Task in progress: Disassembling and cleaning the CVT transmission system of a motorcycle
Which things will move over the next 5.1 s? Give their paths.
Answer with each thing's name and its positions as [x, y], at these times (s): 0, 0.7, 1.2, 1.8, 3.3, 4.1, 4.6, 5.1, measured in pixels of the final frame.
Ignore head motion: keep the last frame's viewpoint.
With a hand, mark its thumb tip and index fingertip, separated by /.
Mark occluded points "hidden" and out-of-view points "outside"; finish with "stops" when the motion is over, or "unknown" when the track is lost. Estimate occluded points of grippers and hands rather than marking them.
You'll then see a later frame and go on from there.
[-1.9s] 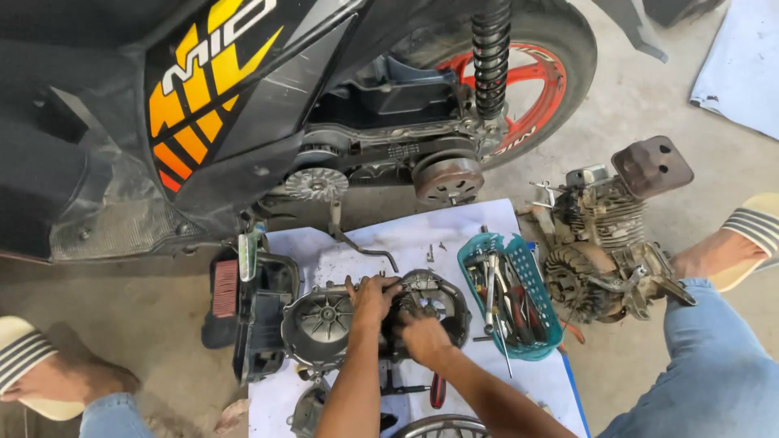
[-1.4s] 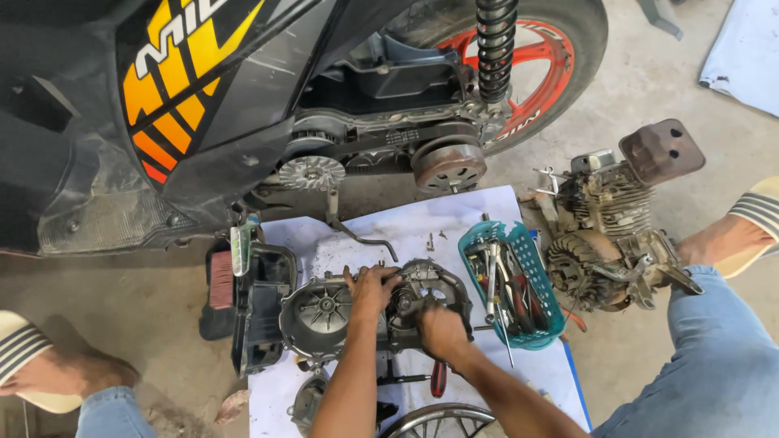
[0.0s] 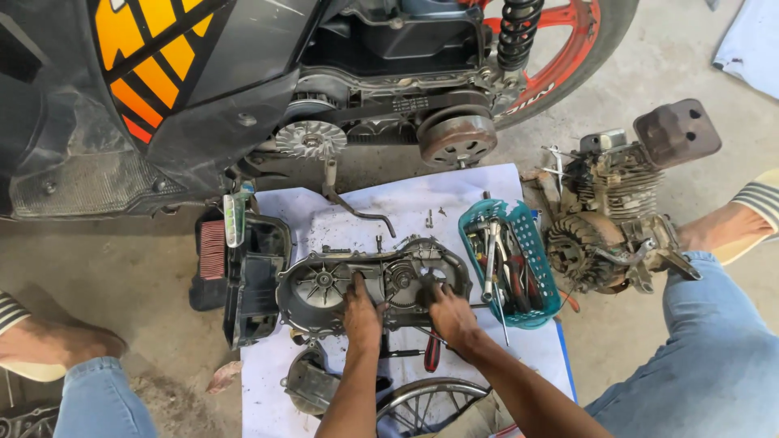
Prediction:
black cleaning rag: [428, 292] [433, 308] [358, 152] [351, 158] [324, 113] [329, 133] [307, 156] [298, 150]
left hand: [385, 304]/[357, 277] [382, 272]/[356, 255] [339, 143]/[292, 131] [335, 156]/[292, 151] [329, 155]/[310, 151] [314, 156]/[281, 153] [287, 136]/[269, 143] [259, 146]/[245, 137]
right hand: [436, 308]/[434, 309] [431, 294]/[420, 286] [346, 173]/[373, 145] [349, 164]/[366, 143] [331, 132]/[322, 123] [355, 158]/[351, 124] [375, 108]/[368, 79] [363, 118]/[354, 96]

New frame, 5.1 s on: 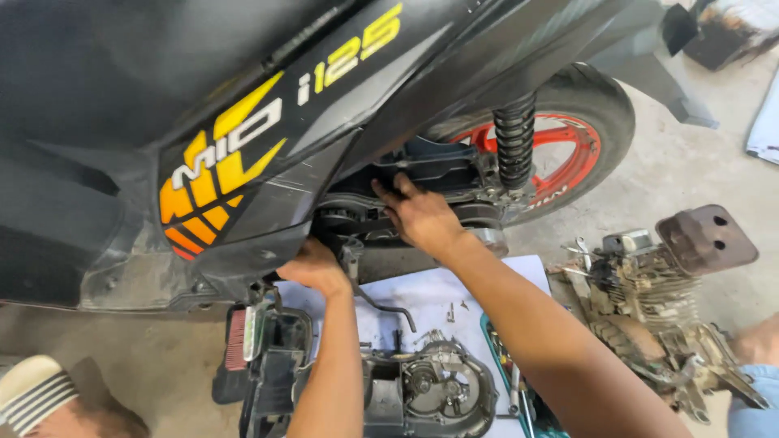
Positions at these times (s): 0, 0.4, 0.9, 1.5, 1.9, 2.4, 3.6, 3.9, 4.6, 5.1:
black cleaning rag: [329, 243] [329, 243] [326, 247] [339, 239] [327, 251] [340, 265] [421, 259] [424, 258] [431, 255] [417, 253]
left hand: [295, 242]/[284, 234] [293, 231]/[277, 223] [304, 218]/[293, 208] [331, 220]/[333, 231] [326, 226]/[321, 237] [332, 227]/[330, 230] [387, 216]/[377, 214] [395, 219]/[387, 215] [392, 216]/[384, 206] [406, 258]/[396, 242]
right hand: [387, 217]/[379, 197] [355, 189]/[373, 183] [372, 163]/[382, 150] [374, 162]/[388, 149] [375, 163]/[388, 147] [375, 163]/[386, 143] [383, 165]/[395, 152] [382, 159]/[392, 143] [385, 161]/[396, 146] [381, 163]/[391, 150]

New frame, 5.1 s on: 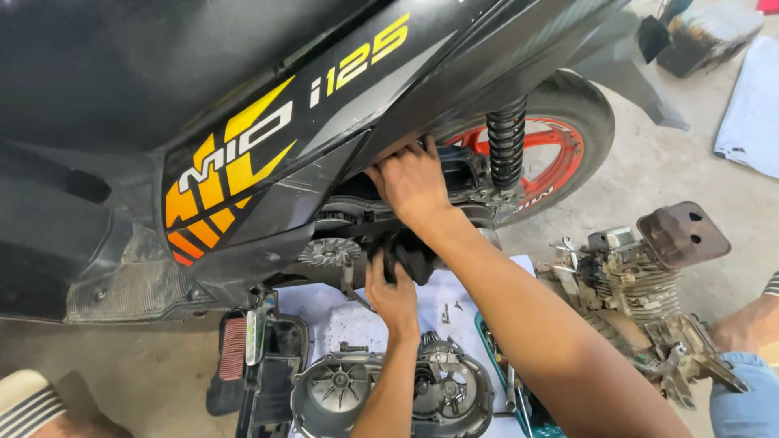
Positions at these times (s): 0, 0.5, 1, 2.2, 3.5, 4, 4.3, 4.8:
black cleaning rag: [405, 255] [425, 268] [429, 271] [430, 278] [390, 276] [380, 241] [380, 241] [345, 234]
left hand: [395, 260]/[385, 246] [397, 236]/[377, 220] [402, 236]/[374, 223] [396, 243]/[372, 231] [338, 276]/[321, 264] [312, 295]/[317, 270] [305, 302]/[310, 254] [303, 293]/[303, 255]
right hand: [369, 167]/[378, 155] [370, 169]/[378, 154] [367, 164]/[377, 154] [366, 166]/[378, 156] [408, 244]/[403, 241] [316, 244]/[316, 228] [327, 244]/[335, 225] [317, 247]/[321, 234]

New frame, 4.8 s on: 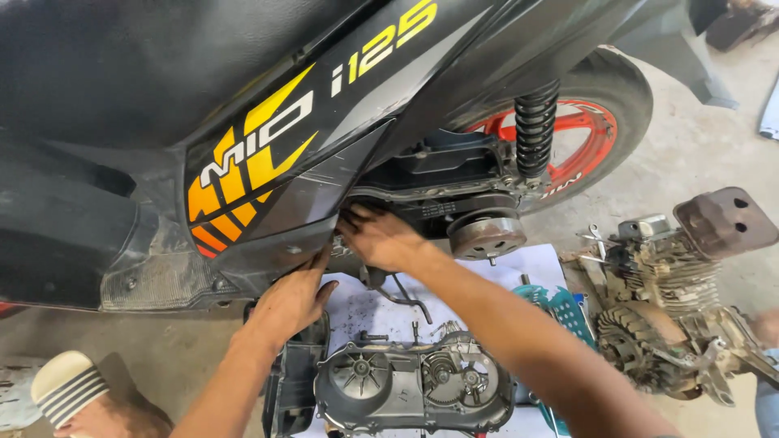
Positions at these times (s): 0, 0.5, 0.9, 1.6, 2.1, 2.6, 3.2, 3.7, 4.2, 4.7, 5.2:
black cleaning rag: [371, 225] [387, 219] [379, 222] [383, 236] [406, 237] [404, 296] [411, 269] [373, 266] [378, 286] [366, 270] [371, 262]
left hand: [331, 284]/[330, 246] [332, 285]/[333, 253] [332, 286]/[334, 252] [328, 284]/[330, 260] [329, 282]/[336, 255] [327, 283]/[335, 256] [327, 282]/[337, 259] [327, 283]/[335, 269] [323, 280]/[333, 268] [325, 283]/[334, 277] [327, 284]/[333, 284]
right hand: [344, 238]/[347, 225] [353, 235]/[363, 212] [343, 261]/[362, 228] [391, 256]/[382, 243] [395, 258]/[392, 254] [385, 248]/[394, 240] [403, 248]/[399, 235] [386, 248]/[378, 230] [392, 259]/[390, 257] [322, 248]/[334, 238] [341, 244]/[353, 214]

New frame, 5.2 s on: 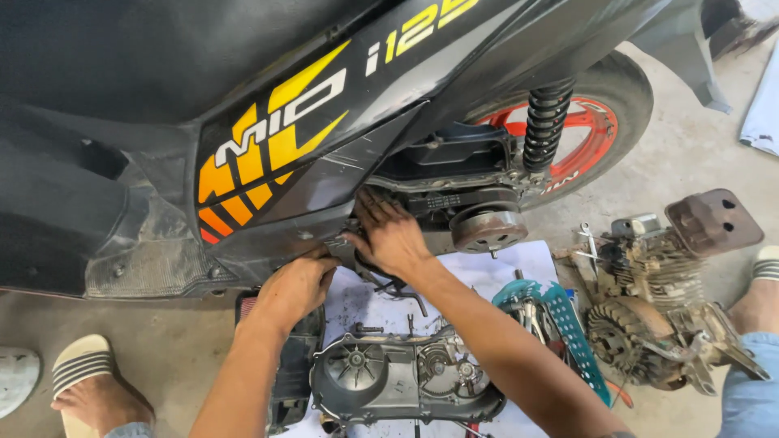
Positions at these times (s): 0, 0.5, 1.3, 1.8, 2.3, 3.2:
black cleaning rag: [375, 253] [370, 217] [383, 229] [382, 225] [364, 279] [356, 281]
left hand: [332, 275]/[337, 275] [331, 281]/[331, 281] [337, 290]/[328, 292] [339, 277]/[325, 250] [329, 247]/[313, 252] [329, 266]/[319, 268]
right hand: [345, 235]/[357, 205] [328, 247]/[334, 249] [321, 263]/[321, 265] [362, 251]/[343, 229] [394, 198]/[391, 179] [383, 206]/[378, 186]

